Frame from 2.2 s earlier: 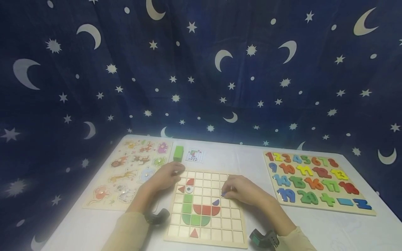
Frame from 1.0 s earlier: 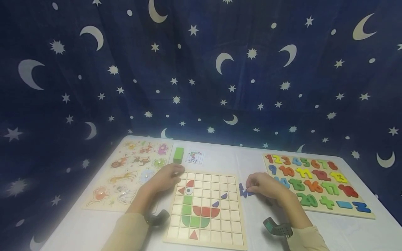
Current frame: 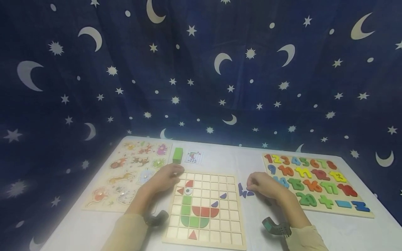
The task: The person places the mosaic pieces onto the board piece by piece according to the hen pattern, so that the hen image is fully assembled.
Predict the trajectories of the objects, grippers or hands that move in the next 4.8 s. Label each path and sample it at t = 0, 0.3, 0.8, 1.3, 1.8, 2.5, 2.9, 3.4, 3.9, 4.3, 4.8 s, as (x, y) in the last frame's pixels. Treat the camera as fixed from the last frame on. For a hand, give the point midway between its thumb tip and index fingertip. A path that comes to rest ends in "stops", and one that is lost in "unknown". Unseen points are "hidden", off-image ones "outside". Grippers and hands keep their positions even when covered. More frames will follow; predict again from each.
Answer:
blue semicircle mosaic piece: (251, 194) (251, 194) (247, 190) (244, 187) (232, 193) (232, 197) stops
blue semicircle mosaic piece: hidden hidden (248, 193) (248, 193) (248, 193) (248, 193) (248, 193) (248, 193) (248, 192) (247, 191) (241, 188)
right hand: (249, 189) (249, 190) (251, 189) (245, 188) (232, 196) (232, 198) (240, 190) (250, 194) (250, 195) (250, 194) (242, 189)

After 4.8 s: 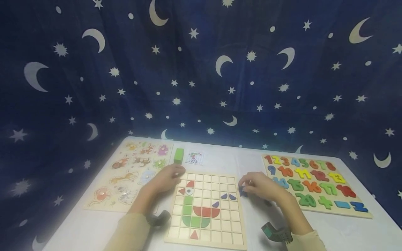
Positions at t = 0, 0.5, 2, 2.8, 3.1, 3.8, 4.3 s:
blue semicircle mosaic piece: (242, 188) (232, 195) (225, 206) stops
blue semicircle mosaic piece: (245, 195) (245, 195) (245, 195) (245, 195) (244, 193) (245, 193) (237, 202)
right hand: (242, 189) (233, 196) (226, 207) (247, 192) (246, 194) (247, 196) (239, 200)

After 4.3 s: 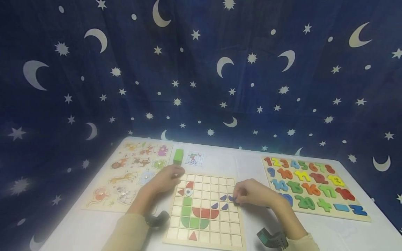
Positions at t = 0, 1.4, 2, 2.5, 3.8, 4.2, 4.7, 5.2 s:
blue semicircle mosaic piece: (240, 188) (240, 188) (241, 189) (245, 192) (225, 215) stops
right hand: (238, 202) (243, 192) (243, 192) (246, 195) (225, 214) (227, 217) stops

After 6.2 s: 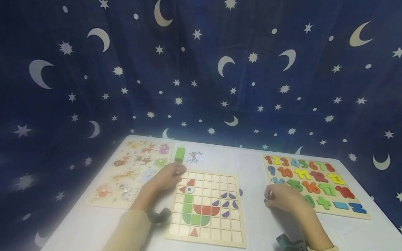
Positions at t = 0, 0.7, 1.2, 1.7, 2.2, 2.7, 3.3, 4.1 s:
blue semicircle mosaic piece: (267, 202) (253, 201) (235, 210) (233, 214) stops
blue semicircle mosaic piece: (241, 192) (241, 192) (241, 192) (241, 192) (241, 192) (241, 192) (244, 195) (236, 213)
right hand: (268, 203) (256, 203) (238, 213) (235, 217) (238, 218) (243, 194) (244, 197) (240, 216)

